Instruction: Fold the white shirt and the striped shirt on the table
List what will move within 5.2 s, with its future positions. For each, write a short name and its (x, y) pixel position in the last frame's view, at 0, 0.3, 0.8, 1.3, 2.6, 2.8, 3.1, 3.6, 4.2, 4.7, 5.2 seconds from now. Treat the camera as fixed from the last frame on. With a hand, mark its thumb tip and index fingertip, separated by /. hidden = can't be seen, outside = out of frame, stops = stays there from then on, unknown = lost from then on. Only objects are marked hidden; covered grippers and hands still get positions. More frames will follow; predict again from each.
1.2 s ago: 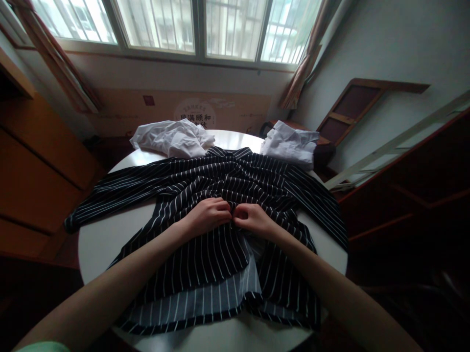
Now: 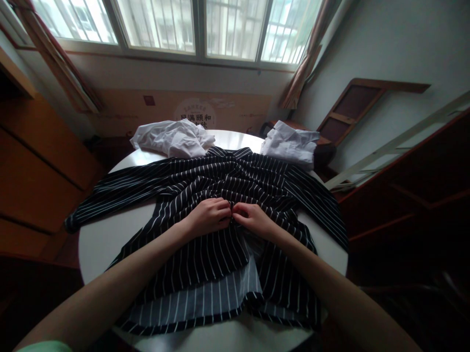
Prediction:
left hand: (230, 217)/(228, 219) (230, 216)/(228, 218) (230, 216)/(228, 218) (230, 216)/(229, 217) (231, 215)/(227, 218) (231, 215)/(227, 218) (230, 215)/(226, 218) (230, 215)/(227, 218) (229, 213)/(223, 219) (224, 208)/(215, 216) (224, 210)/(215, 217)

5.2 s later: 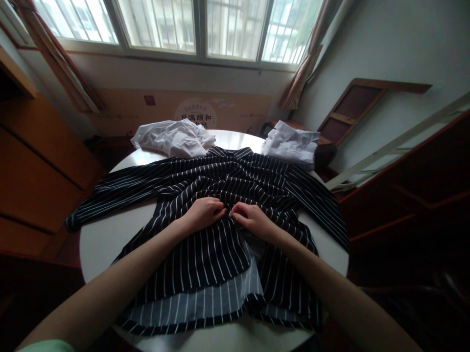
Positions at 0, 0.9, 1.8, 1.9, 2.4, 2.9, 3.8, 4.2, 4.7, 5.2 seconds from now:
black shirt with white stripes: (225, 227) (225, 227) (225, 227) (226, 227) (222, 241) (220, 243) (220, 246) (219, 248) (226, 262) (226, 265)
left hand: (225, 210)/(216, 217) (225, 211)/(216, 216) (227, 209)/(218, 215) (225, 204)/(216, 212) (199, 184)/(194, 169) (202, 195)/(205, 199) (189, 183)/(181, 169) (198, 190)/(197, 187) (242, 230)/(240, 228) (197, 184)/(204, 169)
right hand: (233, 214)/(231, 217) (240, 205)/(237, 201) (242, 210)/(233, 208) (242, 210)/(235, 211) (236, 233)/(233, 237) (241, 206)/(238, 196) (244, 208)/(241, 209) (238, 207)/(236, 197) (237, 209)/(233, 206) (239, 236)/(238, 239)

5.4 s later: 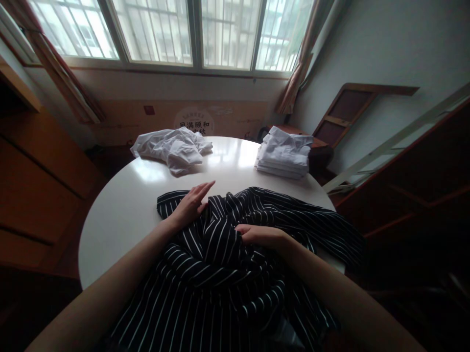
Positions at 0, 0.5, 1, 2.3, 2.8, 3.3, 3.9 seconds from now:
black shirt with white stripes: (224, 270) (223, 272) (222, 273) (223, 273) (222, 273) (223, 273) (215, 289)
left hand: (205, 203)/(215, 183) (215, 214)/(224, 216) (208, 197)/(216, 207) (220, 209)/(219, 215) unknown
right hand: (236, 250)/(234, 253) (248, 263)/(235, 248) (246, 202)/(244, 200) (252, 202)/(240, 214) (243, 208)/(234, 208) (238, 207)/(236, 202) (257, 235)/(248, 229)

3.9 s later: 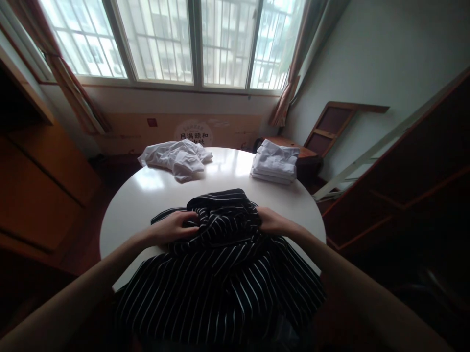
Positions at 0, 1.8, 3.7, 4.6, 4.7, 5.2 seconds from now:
black shirt with white stripes: (219, 271) (220, 270) (218, 268) (215, 268) (215, 267) (217, 261)
right hand: (252, 229)/(245, 224) (338, 192)/(325, 189) (272, 205)/(268, 202) (263, 207)/(262, 193) (258, 205)/(253, 192) (249, 182)/(253, 186)

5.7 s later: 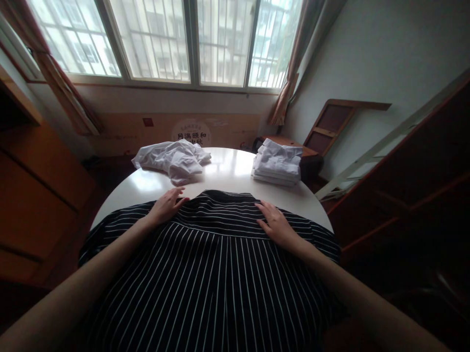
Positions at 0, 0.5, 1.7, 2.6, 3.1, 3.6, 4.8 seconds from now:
black shirt with white stripes: (217, 276) (216, 281) (217, 257) (219, 258) (216, 259) (217, 258) (219, 252)
left hand: (188, 199)/(186, 190) (152, 218)/(149, 216) (111, 220)/(103, 216) (105, 212)/(97, 215) (136, 202)/(130, 195) (125, 192)/(120, 192) (166, 185)/(168, 193)
right hand: (259, 219)/(255, 205) (288, 217)/(286, 214) (257, 196)/(262, 190) (258, 196)/(263, 191) (260, 197)/(264, 191) (291, 195)/(290, 191) (278, 186)/(278, 187)

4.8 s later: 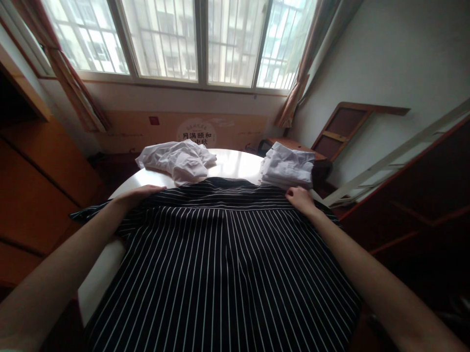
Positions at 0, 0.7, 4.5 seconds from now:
black shirt with white stripes: (222, 264) (224, 267) (223, 283)
left hand: (168, 189)/(170, 197) (169, 193)/(162, 195) (115, 238)/(117, 234)
right hand: (287, 194)/(287, 195) (288, 196)/(289, 194) (342, 252)/(355, 253)

